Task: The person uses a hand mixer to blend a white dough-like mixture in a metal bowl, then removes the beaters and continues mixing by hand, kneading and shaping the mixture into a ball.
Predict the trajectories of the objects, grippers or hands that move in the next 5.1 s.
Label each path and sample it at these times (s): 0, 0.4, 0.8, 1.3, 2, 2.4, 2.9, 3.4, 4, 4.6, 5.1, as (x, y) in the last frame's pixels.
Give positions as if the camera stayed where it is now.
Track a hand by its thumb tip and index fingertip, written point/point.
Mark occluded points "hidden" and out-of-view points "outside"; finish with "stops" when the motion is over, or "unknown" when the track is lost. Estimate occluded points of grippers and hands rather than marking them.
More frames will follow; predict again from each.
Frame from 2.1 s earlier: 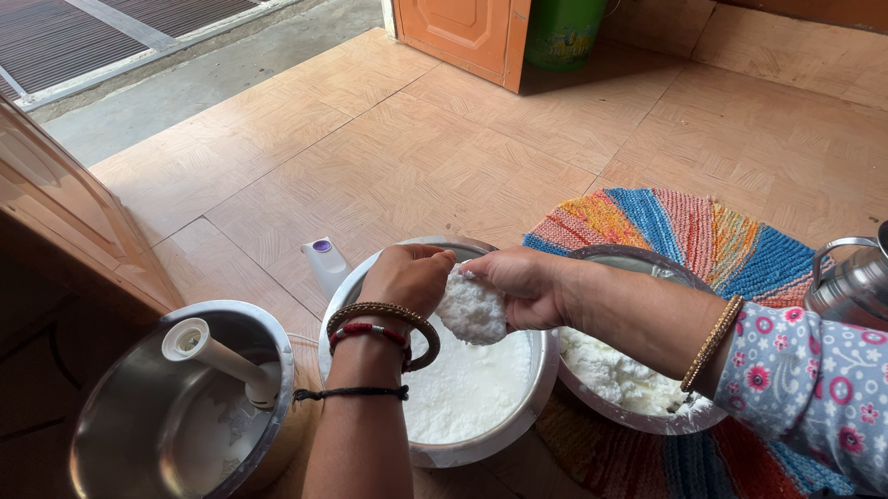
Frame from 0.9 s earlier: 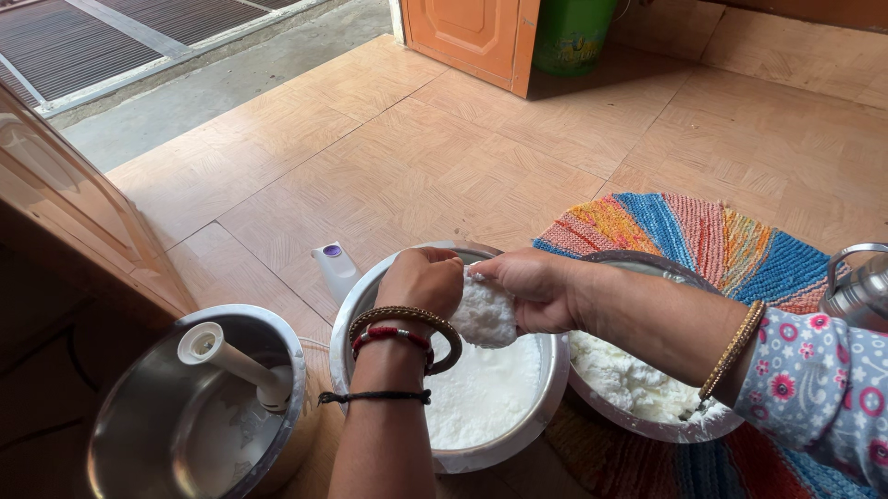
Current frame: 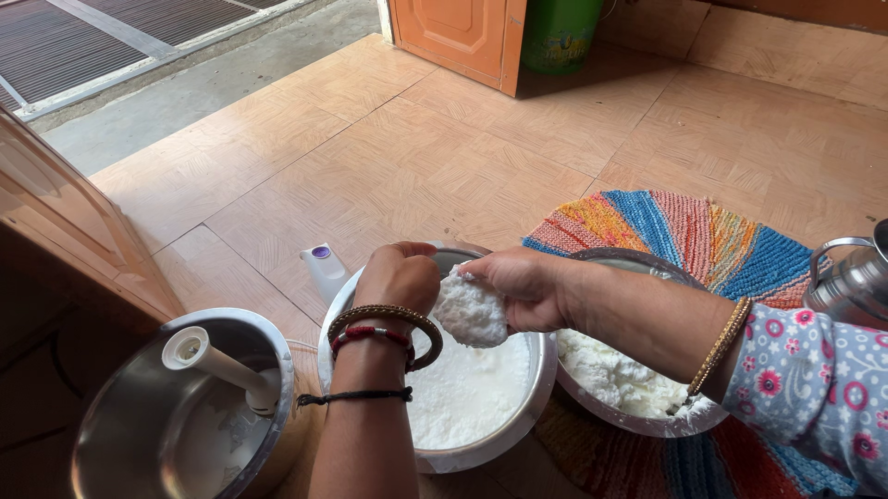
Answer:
lump of white butter: (472, 310) (470, 308) (468, 311) (472, 326) (471, 312) (483, 303) (546, 284) (660, 284) hidden hidden hidden
left hand: (418, 277)/(430, 253) (417, 273)/(433, 252) (416, 275)/(431, 251) (417, 272)/(429, 248) (422, 274)/(434, 251) (444, 256)/(447, 247) (508, 230)/(505, 234) (581, 225)/(570, 231) (597, 231)/(584, 237) (595, 234)/(583, 238) (580, 231)/(570, 235)
right hand: (461, 268)/(447, 291) (460, 267)/(446, 289) (459, 271)/(446, 293) (455, 278)/(443, 302) (459, 268)/(445, 288) (472, 262)/(456, 281) (535, 239)/(522, 260) (648, 235)/(654, 262) (662, 261)/(671, 269) (654, 227)/(652, 228) (622, 263)/(620, 266)

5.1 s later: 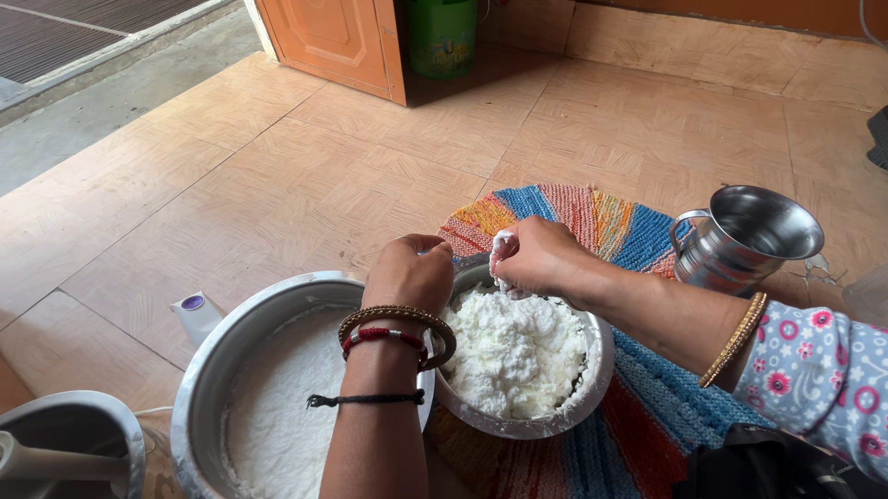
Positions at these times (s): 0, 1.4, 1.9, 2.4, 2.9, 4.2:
left hand: (443, 247)/(441, 249) (267, 297)/(274, 293) (247, 307)/(259, 299) (235, 323)/(249, 317) (234, 327)/(254, 315) (269, 316)/(282, 307)
right hand: (497, 269)/(497, 271) (305, 338)/(310, 319) (308, 372)/(316, 339) (306, 362)/(321, 356) (284, 460)/(283, 449) (339, 415)/(375, 390)

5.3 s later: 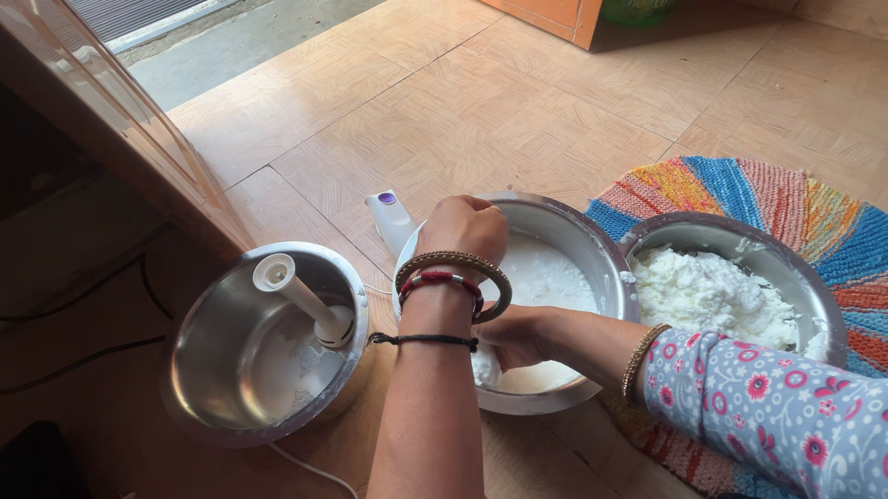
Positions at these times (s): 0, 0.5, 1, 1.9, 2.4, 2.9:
lump of white butter: (484, 365) (529, 298) (536, 292) (540, 284) (539, 278) (544, 271)
left hand: (488, 214)/(488, 213) (500, 217)/(496, 216) (510, 218)/(506, 221) stops
right hand: (443, 334)/(439, 343) (519, 258)/(495, 277) (529, 257)/(505, 272) (537, 245)/(510, 262) (539, 237)/(511, 251) (550, 229)/(521, 242)

